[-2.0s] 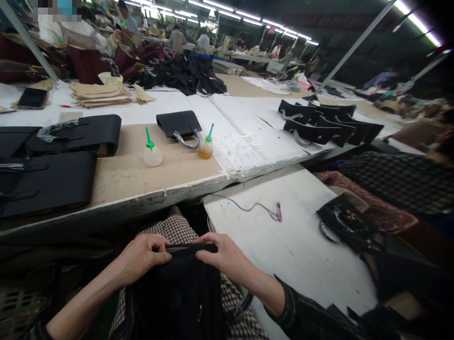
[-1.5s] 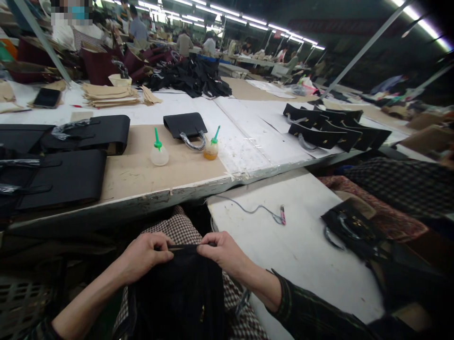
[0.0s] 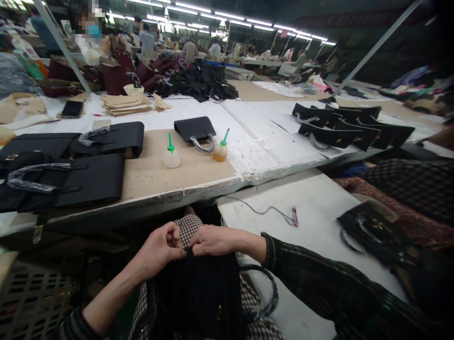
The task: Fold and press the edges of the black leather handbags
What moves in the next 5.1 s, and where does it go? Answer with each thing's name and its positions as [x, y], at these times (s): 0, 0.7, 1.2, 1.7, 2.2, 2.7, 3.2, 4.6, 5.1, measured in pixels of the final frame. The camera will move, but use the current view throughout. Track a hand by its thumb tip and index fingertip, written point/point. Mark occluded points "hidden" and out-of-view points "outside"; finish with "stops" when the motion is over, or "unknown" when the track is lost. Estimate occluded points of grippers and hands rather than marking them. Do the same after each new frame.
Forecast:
black leather handbag: [199, 295] [192, 293] [191, 284] [189, 288] [190, 294] [190, 292] [178, 268] [206, 293] [198, 270]
left hand: [186, 254]/[175, 241] [171, 259]/[171, 249] [178, 253]/[180, 257] [174, 256]/[174, 259] [174, 267]/[180, 264] [179, 254]/[172, 267] [174, 261]/[174, 264] [147, 247]/[149, 243] [152, 262]/[149, 243]
right hand: [198, 254]/[206, 255] [193, 253]/[197, 256] [201, 246]/[181, 241] [182, 251]/[179, 252] [190, 256]/[182, 257] [186, 256]/[183, 259] [188, 253]/[194, 260] [186, 242]/[189, 246] unknown

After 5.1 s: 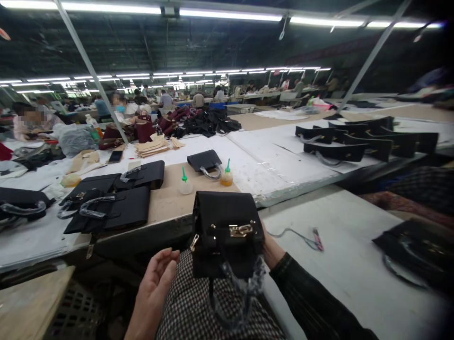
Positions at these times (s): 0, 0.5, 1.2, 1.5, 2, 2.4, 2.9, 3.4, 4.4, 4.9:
black leather handbag: [208, 278] [202, 260] [195, 297] [191, 316] [188, 298] [190, 297] [186, 303] [184, 301] [188, 300] [183, 307]
left hand: [173, 260]/[170, 251] [185, 280]/[175, 266] [165, 313]/[173, 305] [165, 338]/[176, 335] [167, 296]/[170, 274] [177, 311]/[183, 305] [177, 319]/[180, 316] [168, 309]/[162, 301] [170, 294]/[167, 296] [167, 293]/[165, 297]

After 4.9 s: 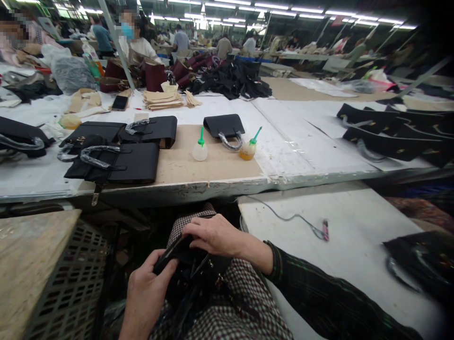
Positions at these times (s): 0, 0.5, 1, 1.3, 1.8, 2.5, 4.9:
right hand: [193, 245]/[186, 236] [193, 250]/[195, 246] [189, 243]/[193, 239] [194, 248]/[197, 237] [207, 253]/[200, 240] [201, 232]/[202, 233] [202, 234]/[207, 232]

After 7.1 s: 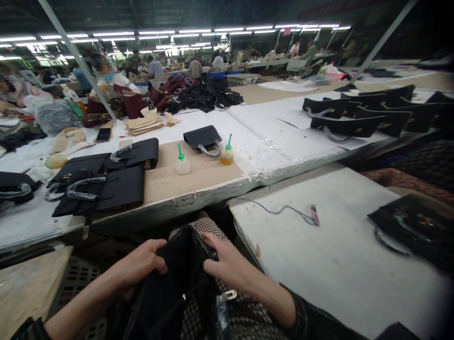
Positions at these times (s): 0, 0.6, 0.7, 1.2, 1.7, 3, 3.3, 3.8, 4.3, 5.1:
black leather handbag: [181, 283] [203, 269] [204, 266] [203, 259] [206, 258] [205, 262] [206, 262] [203, 265] [204, 268] [211, 270]
left hand: [162, 271]/[172, 260] [183, 248]/[186, 241] [188, 244]/[186, 242] [187, 238]/[182, 246] [187, 239]/[181, 247] [191, 234]/[181, 242] [191, 234]/[181, 242] [186, 237]/[176, 244] [186, 239]/[176, 246] [180, 245]/[181, 240]
right hand: [208, 264]/[196, 235] [229, 255]/[215, 243] [229, 252]/[216, 242] [228, 239]/[220, 244] [228, 240]/[219, 237] [225, 242]/[222, 250] [209, 241]/[221, 245] [198, 240]/[206, 242] [199, 242]/[205, 247] [203, 239]/[207, 243]

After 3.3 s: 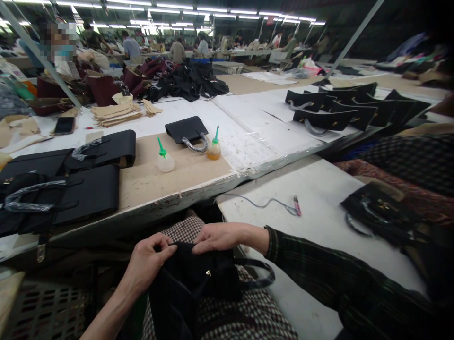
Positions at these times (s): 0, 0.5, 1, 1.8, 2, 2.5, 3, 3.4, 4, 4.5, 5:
black leather handbag: [193, 279] [190, 281] [192, 286] [199, 288] [202, 287] [202, 291] [209, 282] [205, 307] [205, 307] [209, 305] [201, 301]
left hand: [176, 245]/[163, 256] [170, 250]/[158, 260] [169, 253]/[157, 263] [161, 263]/[163, 255] [169, 260]/[174, 258] [169, 263]/[175, 260] [168, 261]/[168, 274] [164, 270]/[167, 278] [160, 273]/[167, 271] [178, 300]/[163, 251] [158, 330]/[151, 309]
right hand: [196, 254]/[210, 257] [184, 253]/[192, 254] [185, 255]/[192, 259] [189, 251]/[194, 254] [195, 249]/[184, 250] [182, 254]/[180, 257] [182, 259]/[189, 262] [188, 264]/[189, 271] [177, 269]/[173, 268] [174, 247]/[170, 246] [169, 260]/[153, 263]

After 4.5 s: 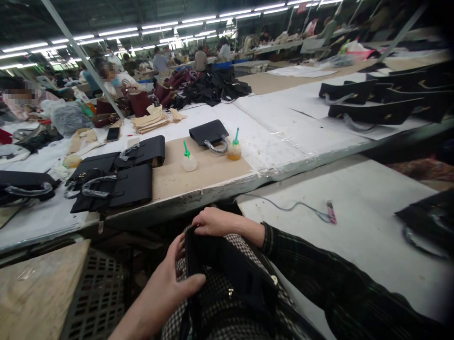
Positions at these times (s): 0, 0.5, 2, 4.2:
black leather handbag: [227, 281] [220, 279] [194, 304] [203, 302]
left hand: [201, 268]/[189, 233] [184, 292]/[179, 278] [162, 317]/[169, 327] unknown
right hand: [197, 231]/[194, 231] [193, 242]/[180, 243] [196, 260]/[192, 263] [191, 246]/[186, 247]

